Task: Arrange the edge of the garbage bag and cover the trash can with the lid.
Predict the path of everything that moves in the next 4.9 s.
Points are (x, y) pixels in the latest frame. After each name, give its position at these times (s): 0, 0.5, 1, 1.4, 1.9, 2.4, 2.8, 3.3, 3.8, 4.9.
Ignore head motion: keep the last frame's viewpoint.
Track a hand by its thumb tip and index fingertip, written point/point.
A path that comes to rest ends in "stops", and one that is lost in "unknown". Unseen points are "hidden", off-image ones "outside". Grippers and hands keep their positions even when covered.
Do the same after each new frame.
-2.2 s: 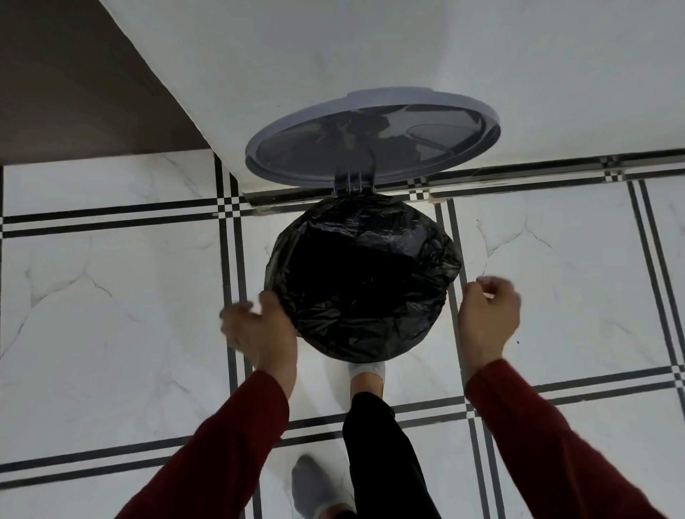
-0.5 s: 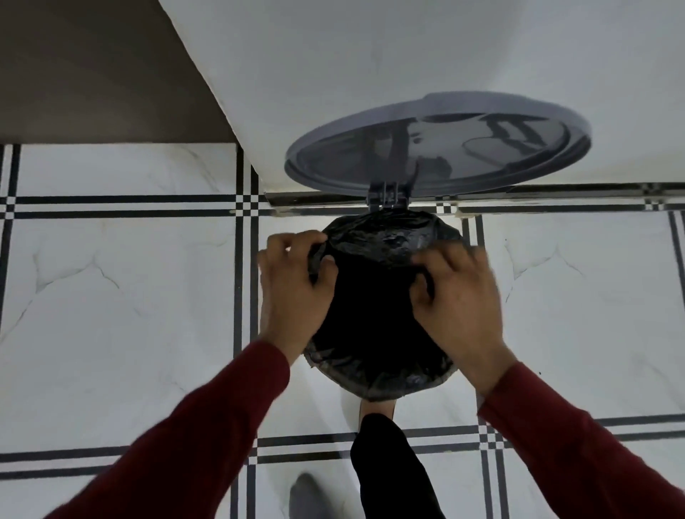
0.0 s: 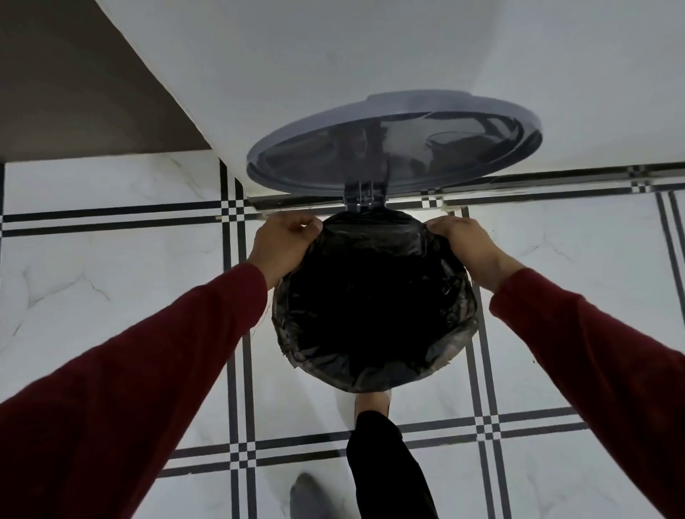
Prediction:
left hand: (320, 221)/(323, 222) (320, 218)/(312, 247) (316, 223)/(331, 211) (336, 200)/(331, 205) (333, 215)/(328, 224) (328, 206)/(316, 235) (333, 215)/(306, 253) (332, 214)/(299, 239) (332, 213)/(300, 242) (338, 225)/(328, 217)
right hand: (430, 230)/(420, 234) (424, 225)/(415, 239) (440, 208)/(438, 246) (394, 215)/(396, 212) (401, 205)/(407, 223) (397, 200)/(402, 208) (393, 200)/(392, 214) (400, 196)/(422, 243) (423, 206)/(421, 237) (445, 214)/(437, 256)

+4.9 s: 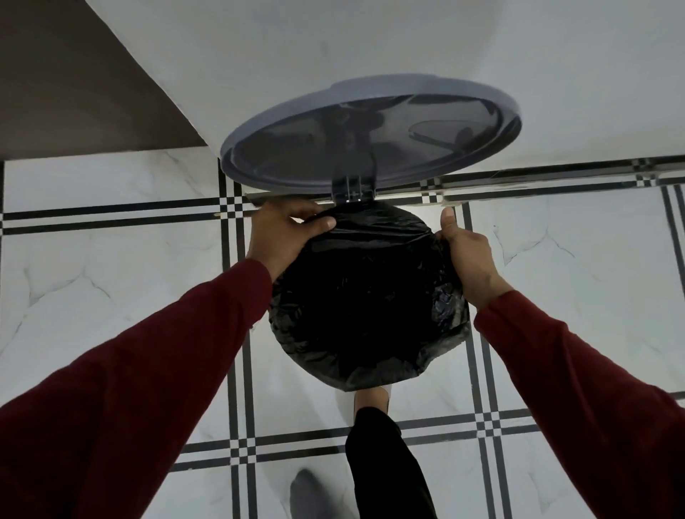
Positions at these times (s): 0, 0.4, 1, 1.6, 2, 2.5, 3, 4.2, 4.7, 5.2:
left hand: (334, 221)/(324, 213) (324, 209)/(317, 213) (287, 235)/(295, 253) (281, 228)/(292, 269) (266, 261)/(279, 269) (283, 346)/(299, 346) (302, 375)/(308, 360) (271, 332)/(287, 327) (287, 329)/(290, 328) (287, 320)/(290, 318)
right hand: (443, 209)/(434, 252) (435, 236)/(428, 247) (432, 247)/(431, 261) (424, 241)/(422, 263) (456, 273)/(442, 271) (445, 330)/(443, 304) (458, 329)/(451, 317) (459, 305)/(461, 314) (447, 298)/(445, 303) (452, 295)/(456, 298)

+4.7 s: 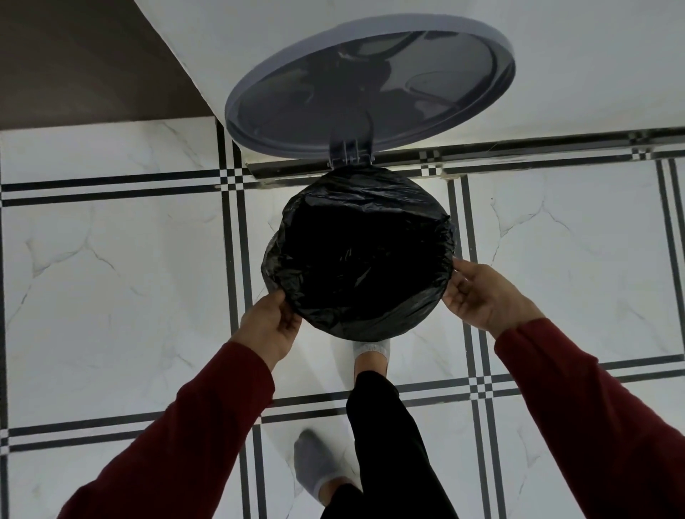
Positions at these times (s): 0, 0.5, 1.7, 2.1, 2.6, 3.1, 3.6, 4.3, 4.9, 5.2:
left hand: (292, 291)/(295, 291) (293, 281)/(295, 279) (283, 289)/(292, 286) (284, 273)/(290, 277) (268, 279)/(268, 283) (310, 214)/(316, 186) (307, 185)/(312, 178) (311, 174)/(304, 216) (267, 245)/(276, 261) (280, 259)/(288, 269)
right hand: (446, 260)/(444, 265) (451, 257)/(454, 259) (453, 252)/(454, 260) (455, 234)/(451, 246) (467, 233)/(467, 240) (387, 215)/(386, 187) (418, 183)/(410, 178) (402, 183)/(416, 202) (444, 207)/(439, 221) (436, 218)/(437, 220)

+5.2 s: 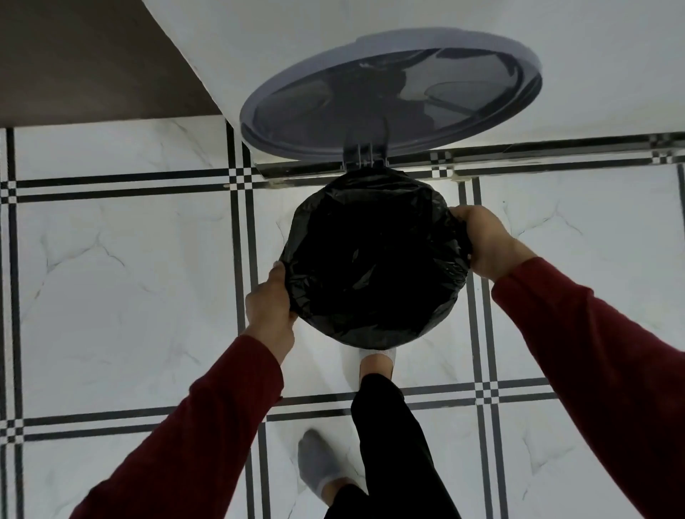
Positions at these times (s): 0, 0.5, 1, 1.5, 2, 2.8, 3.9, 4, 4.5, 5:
left hand: (287, 264)/(295, 274) (286, 289)/(303, 301) (302, 293)/(313, 297) (292, 308)/(326, 311) (288, 302)/(314, 303) (301, 292)/(298, 288) (296, 283)/(298, 285) (294, 280)/(300, 282) (293, 272)/(308, 275) (304, 278)/(311, 280)
right hand: (447, 225)/(448, 228) (471, 270)/(467, 264) (466, 292)/(461, 278) (462, 299)/(454, 277) (473, 278)/(462, 282) (462, 255)/(455, 266) (470, 264)/(468, 268) (468, 263)/(461, 270) (471, 267)/(461, 276) (460, 256)/(445, 273)

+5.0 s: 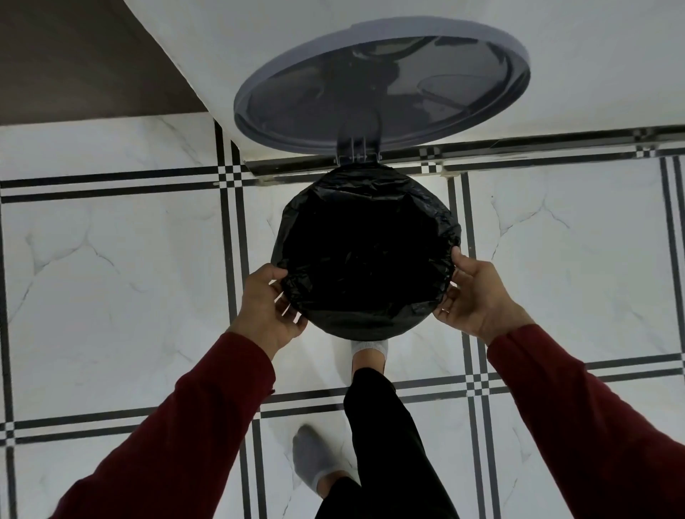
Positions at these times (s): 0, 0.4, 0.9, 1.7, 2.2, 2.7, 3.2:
round gray trash can lid: (381, 86) (381, 86) (381, 86) (381, 86) (381, 86) (372, 206) (370, 253)
left hand: (294, 275)/(301, 276) (289, 274)/(299, 277) (293, 207)/(292, 210) (282, 194)/(289, 204) outside (403, 297)/(372, 186) (364, 344)/(359, 273)
right hand: (447, 250)/(433, 267) (455, 241)/(437, 262) (438, 208)/(434, 218) (452, 194)/(440, 203) outside/(426, 7) (414, 235)/(405, 190) (390, 333)/(388, 297)

